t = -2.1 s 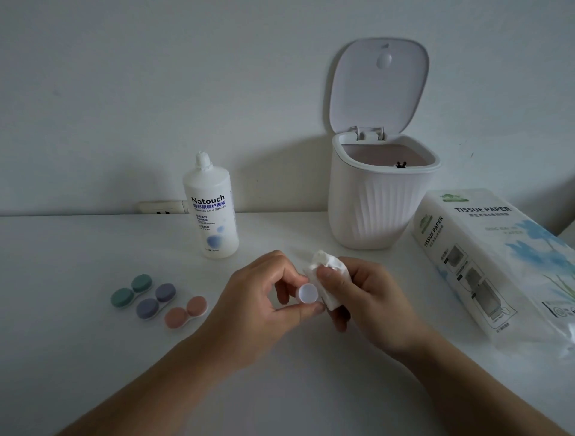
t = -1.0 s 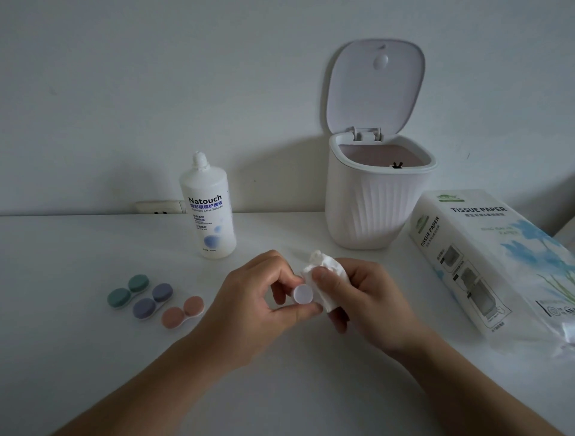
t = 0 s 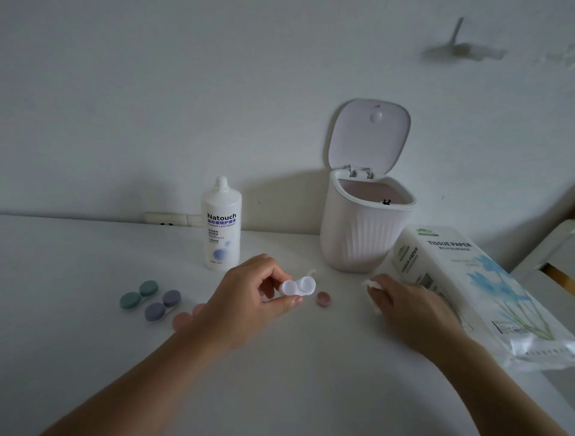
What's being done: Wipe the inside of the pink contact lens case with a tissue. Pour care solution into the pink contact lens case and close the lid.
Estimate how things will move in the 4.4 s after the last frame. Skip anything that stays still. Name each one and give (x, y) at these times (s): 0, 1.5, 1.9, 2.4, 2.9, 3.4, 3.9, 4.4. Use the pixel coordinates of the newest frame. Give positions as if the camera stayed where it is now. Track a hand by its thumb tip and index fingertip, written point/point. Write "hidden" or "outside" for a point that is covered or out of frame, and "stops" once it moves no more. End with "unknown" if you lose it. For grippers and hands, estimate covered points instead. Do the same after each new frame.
white contact lens case base: (298, 287) (309, 283) (308, 285) (308, 283) (302, 289) (298, 298) (296, 300) (300, 297)
white tissue: (374, 292) (396, 307) stops
Natouch care solution bottle: (221, 227) (221, 227) (224, 227) (231, 243) (237, 259) (239, 263) (237, 259) (242, 262)
left hand: (298, 297)/(284, 289) (224, 233)/(196, 205) (241, 242)/(221, 217) (240, 269)/(226, 226) (236, 287)/(241, 245) (231, 286)/(240, 242) (225, 279)/(238, 235) (225, 275)/(245, 238)
right hand: (372, 286)/(374, 284) (311, 289)/(311, 284) (314, 290)/(310, 286) (315, 291)/(307, 282) (312, 302)/(305, 276) (305, 308)/(298, 294) (306, 310)/(298, 289) (308, 306)/(302, 289)

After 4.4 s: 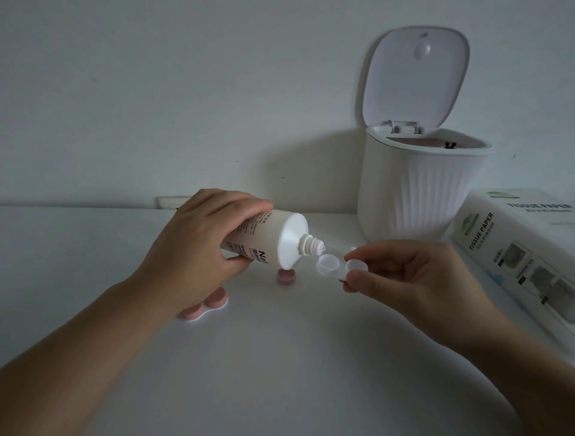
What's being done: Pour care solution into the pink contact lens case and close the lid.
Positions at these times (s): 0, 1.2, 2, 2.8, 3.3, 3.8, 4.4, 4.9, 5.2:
left hand: (244, 254)/(265, 205) (236, 249)/(266, 206) (233, 246)/(265, 204) (233, 249)/(267, 206) stops
right hand: (354, 278)/(343, 259) (340, 280)/(339, 268) (341, 281)/(338, 271) (341, 281)/(338, 269) (342, 278)/(339, 268) stops

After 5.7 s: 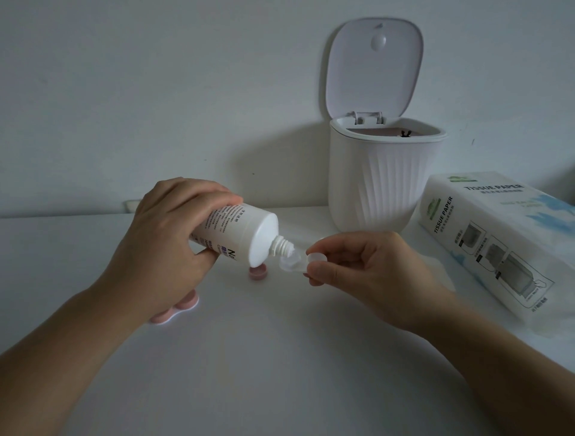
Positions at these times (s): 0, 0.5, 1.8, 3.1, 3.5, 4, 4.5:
white contact lens case base: (304, 263) (303, 260) (298, 283) (289, 309) (280, 310) (291, 290) (302, 264)
Natouch care solution bottle: (234, 231) (232, 229) (228, 219) (229, 223) (230, 225) (228, 226) (232, 232)
left hand: (209, 249)/(235, 204) (207, 248)/(231, 200) (231, 248)/(226, 191) (235, 254)/(232, 195) (233, 255)/(234, 198) (225, 254)/(232, 201) (222, 255)/(233, 205)
right hand: (309, 264)/(307, 259) (310, 262)/(308, 261) (307, 288)/(305, 272) (305, 305)/(300, 301) (285, 341)/(286, 303) (301, 303)/(300, 294) (310, 272)/(306, 265)

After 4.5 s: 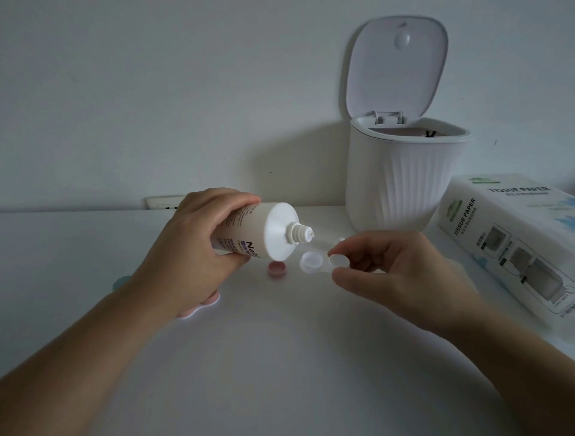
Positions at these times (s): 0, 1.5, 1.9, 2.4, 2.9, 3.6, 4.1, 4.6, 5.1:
left hand: (242, 252)/(255, 203) (219, 251)/(252, 204) (219, 249)/(254, 206) (219, 248)/(251, 206) (219, 247)/(252, 207) (223, 247)/(251, 204) stops

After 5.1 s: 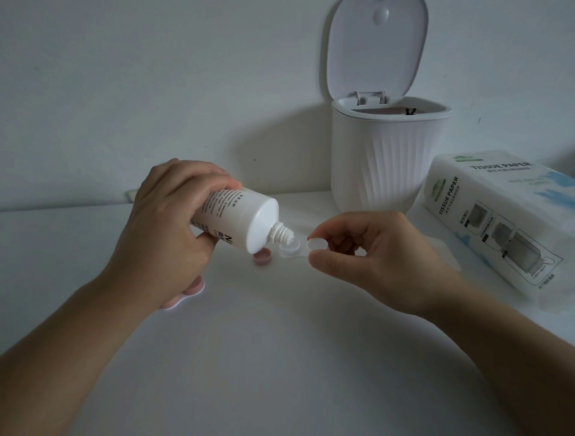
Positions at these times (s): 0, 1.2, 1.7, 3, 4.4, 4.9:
white contact lens case base: (303, 247) (304, 247) (304, 248) (296, 268) (289, 258) (294, 268)
Natouch care solution bottle: (234, 216) (216, 200) (213, 198) (207, 183) stops
pink lens case lid: hidden hidden hidden hidden (303, 254) (307, 266)
left hand: (204, 233)/(230, 189) (237, 213)/(209, 181) (236, 207)/(170, 142) (291, 281)/(289, 263) (284, 275)/(283, 257) (291, 279)/(289, 266)
right hand: (310, 256)/(311, 249) (313, 254)/(312, 245) (314, 255)/(311, 245) (328, 245)/(344, 234) (306, 260)/(291, 241) (304, 277)/(294, 263)

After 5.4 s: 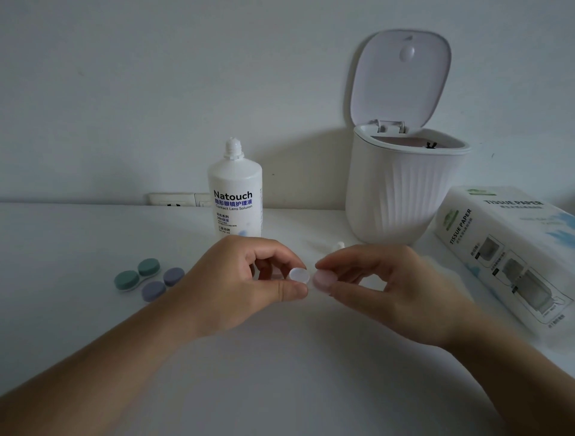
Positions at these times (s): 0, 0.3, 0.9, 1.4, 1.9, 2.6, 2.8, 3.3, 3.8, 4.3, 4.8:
pink lens case lid: (276, 269) (276, 269) (276, 269) (276, 269) (276, 269) (276, 269) (276, 269) (275, 269) (286, 238) (303, 266) (304, 269)
left hand: (315, 293)/(306, 274) (311, 293)/(307, 276) (307, 286)/(306, 272) (308, 288)/(305, 274) (309, 286)/(303, 272) (294, 289)/(288, 255) (289, 269)/(279, 245) (286, 266)/(279, 265) (295, 247)/(293, 236) (311, 277)/(300, 263) (312, 283)/(313, 236)
right hand: (321, 284)/(317, 275) (314, 300)/(312, 258) (321, 289)/(315, 270) (318, 291)/(328, 267) (324, 285)/(316, 257) (327, 281)/(322, 272) stops

